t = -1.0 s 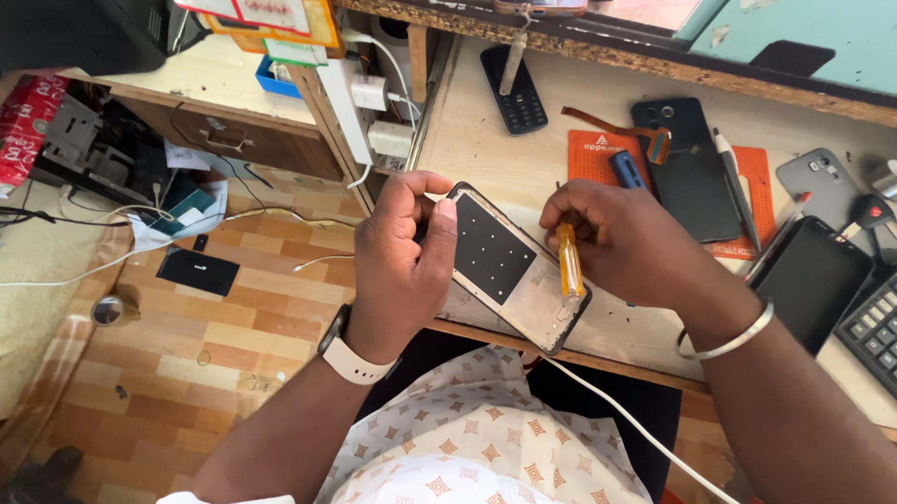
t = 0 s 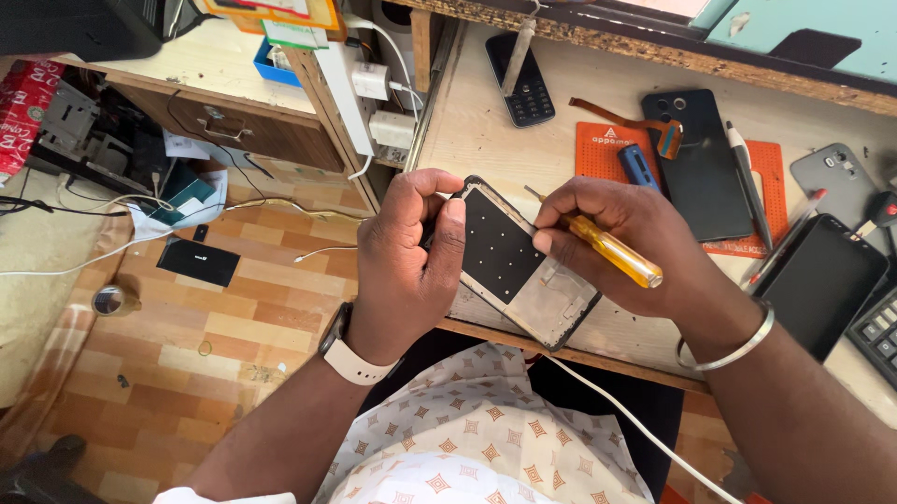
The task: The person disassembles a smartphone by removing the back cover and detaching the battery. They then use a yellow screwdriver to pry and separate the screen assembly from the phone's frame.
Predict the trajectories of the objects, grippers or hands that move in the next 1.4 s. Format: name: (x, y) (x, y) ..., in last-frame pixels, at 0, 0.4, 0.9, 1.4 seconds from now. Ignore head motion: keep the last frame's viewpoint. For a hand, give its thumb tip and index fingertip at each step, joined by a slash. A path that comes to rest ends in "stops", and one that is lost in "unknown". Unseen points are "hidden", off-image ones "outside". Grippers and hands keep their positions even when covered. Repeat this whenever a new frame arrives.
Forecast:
yellow screwdriver: (597, 241) (609, 227) (616, 225) (626, 213)
left hand: (459, 203)/(455, 184) (460, 205)/(456, 186) (468, 220)/(462, 200) (465, 218)/(444, 177)
right hand: (538, 246)/(544, 233) (541, 234)/(537, 236) (560, 255)/(542, 251) (564, 233)/(542, 229)

